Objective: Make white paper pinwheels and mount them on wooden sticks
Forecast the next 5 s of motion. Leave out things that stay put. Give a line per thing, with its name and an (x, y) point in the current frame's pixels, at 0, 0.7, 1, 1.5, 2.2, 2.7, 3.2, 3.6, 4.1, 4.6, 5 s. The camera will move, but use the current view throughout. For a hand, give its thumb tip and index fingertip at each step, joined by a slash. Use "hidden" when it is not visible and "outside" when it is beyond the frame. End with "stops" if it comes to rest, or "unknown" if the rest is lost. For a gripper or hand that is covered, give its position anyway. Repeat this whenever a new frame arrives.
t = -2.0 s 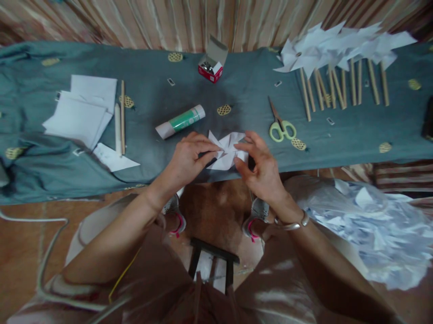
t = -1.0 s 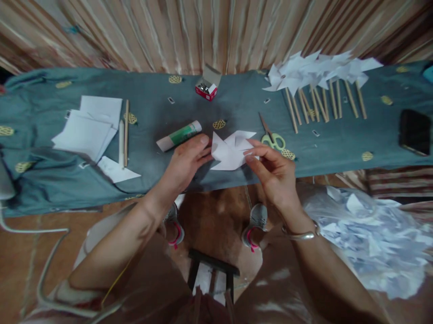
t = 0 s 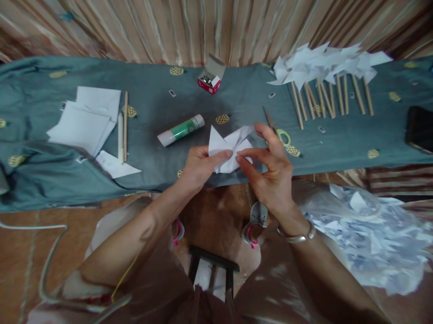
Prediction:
white paper pinwheel: (231, 150) (229, 149) (228, 147) (231, 151) (230, 153) (228, 152) (235, 155) (233, 157) (242, 156) (237, 161) (237, 161)
left hand: (235, 153)/(231, 154) (234, 153)/(230, 154) (231, 151)/(228, 152) (235, 155)/(231, 156) (238, 157)/(231, 157) (236, 154)/(230, 154) (238, 159)/(234, 159) (236, 161)/(230, 164) (219, 149)/(222, 132) (230, 166)/(228, 165) (233, 167)/(230, 166)
right hand: (241, 158)/(237, 156) (242, 157)/(239, 155) (243, 160)/(239, 158) (240, 159)/(239, 159) (240, 159)/(238, 159) (240, 160)/(238, 156) (238, 157)/(243, 146) (236, 160)/(247, 140) (241, 157)/(249, 155) (238, 162)/(243, 146) (236, 166)/(241, 149)

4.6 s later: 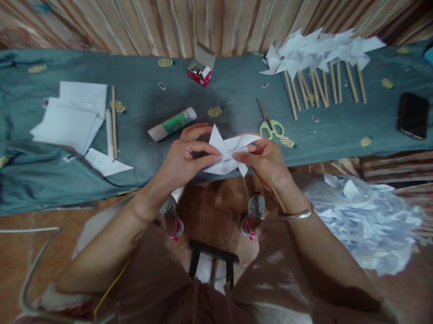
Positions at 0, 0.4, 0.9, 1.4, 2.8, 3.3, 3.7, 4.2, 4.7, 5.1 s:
white paper pinwheel: (229, 154) (229, 154) (229, 155) (228, 155) (226, 147) (216, 149) (207, 144) (143, 132) (131, 133) (137, 135)
left hand: (222, 159)/(221, 158) (226, 159)/(223, 159) (227, 159)/(223, 160) (225, 157)/(222, 160) (231, 151)/(226, 148) (220, 153)/(217, 151) (203, 148)/(202, 146) (142, 136)/(154, 139) (118, 131)/(141, 135) (127, 129)/(153, 133)
right hand: (230, 154)/(235, 139) (229, 159)/(234, 141) (228, 159)/(233, 141) (226, 158)/(231, 142) (224, 151)/(229, 142) (216, 155)/(221, 135) (235, 125)/(232, 116) (179, 126)/(187, 124) (168, 100)/(164, 101) (191, 70)/(192, 76)

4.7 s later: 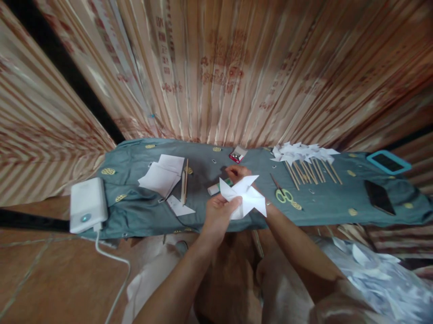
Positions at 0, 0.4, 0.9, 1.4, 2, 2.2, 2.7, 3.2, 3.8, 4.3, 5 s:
white paper pinwheel: (243, 196) (243, 197) (251, 198) (255, 198) (251, 196) (246, 193) (234, 185) (249, 185) (255, 190) (253, 191) (261, 197)
small metal thumbtack: hidden hidden hidden hidden hidden hidden hidden hidden hidden (268, 190) (265, 201)
left hand: (246, 196)/(241, 196) (249, 196)/(245, 196) (254, 198)/(252, 199) (257, 198)/(256, 198) (255, 197)/(251, 199) (251, 193)/(246, 195) (237, 187)/(231, 189) (254, 189)/(245, 189) (258, 192)/(253, 192) (257, 193)/(250, 190) (269, 203)/(262, 196)
right hand: (227, 171)/(223, 171) (238, 156)/(236, 158) (235, 155)/(236, 157) (236, 155)/(236, 157) (239, 153)/(238, 156) (243, 154)/(241, 157) (255, 194)/(252, 196) (255, 193)/(251, 196) (257, 199)/(253, 198) (270, 192)/(266, 191) (267, 205)/(267, 204)

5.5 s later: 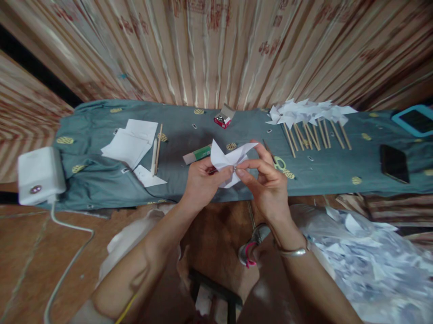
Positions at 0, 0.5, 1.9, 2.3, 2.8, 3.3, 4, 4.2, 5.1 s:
right hand: (237, 172)/(237, 170) (237, 172)/(237, 170) (236, 173)/(236, 171) (237, 172)/(238, 172) (238, 173)/(250, 157) (241, 171)/(250, 151) (242, 171)/(251, 153) (241, 172)/(254, 151) (241, 173)/(263, 144)

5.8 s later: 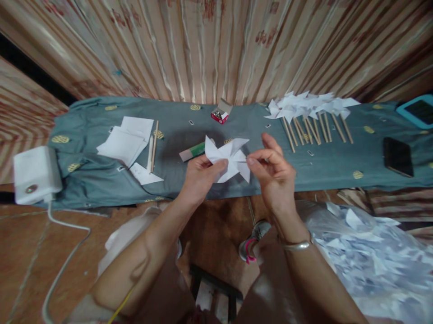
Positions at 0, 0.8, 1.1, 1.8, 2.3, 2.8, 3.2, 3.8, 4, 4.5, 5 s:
white paper pinwheel: (228, 159) (229, 157) (233, 160) (233, 160) (234, 160) (234, 161) (229, 156) (206, 147) (206, 147) (210, 151) (228, 160)
small metal thumbtack: (247, 158) (246, 162) (239, 165) (240, 165) (239, 165) (240, 166) (258, 155) hidden hidden hidden (242, 166)
left hand: (232, 162)/(228, 158) (233, 160)/(229, 157) (237, 162)/(233, 159) (237, 163)/(235, 159) (239, 164)/(235, 161) (239, 164)/(236, 161) (232, 158)/(227, 156) (210, 148)/(205, 150) (209, 148)/(203, 149) (213, 152)/(209, 151) (232, 163)/(229, 160)
right hand: (246, 162)/(247, 161) (248, 165)/(249, 164) (239, 169)/(242, 170) (242, 168)/(242, 169) (243, 169)/(243, 169) (243, 168)/(243, 169) (259, 160)/(258, 159) (243, 160)/(237, 159) (239, 162)/(235, 162) (238, 162)/(236, 162) (246, 170)/(247, 167)

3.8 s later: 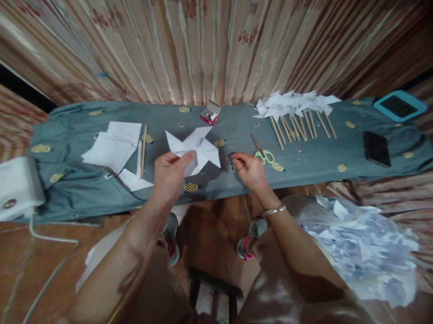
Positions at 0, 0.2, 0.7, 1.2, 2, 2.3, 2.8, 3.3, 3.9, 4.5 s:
white paper pinwheel: (195, 150) (194, 150) (199, 154) (216, 162) (220, 167) (220, 167) (219, 167) (220, 168) (223, 170) (224, 171)
left hand: (198, 151)/(193, 153) (197, 152)/(192, 153) (202, 155)/(198, 154) (221, 165)/(218, 162) (228, 171)/(225, 165) (228, 171)/(224, 166) (230, 172)/(224, 165) (230, 174)/(224, 168) stops
right hand: (234, 161)/(228, 160) (230, 163)/(226, 163) (229, 163)/(227, 163) (234, 172)/(234, 168) (227, 174)/(227, 174) (226, 175)/(227, 173) (226, 174)/(227, 174) (226, 176)/(227, 174) (226, 175)/(233, 152) (227, 175)/(236, 149)

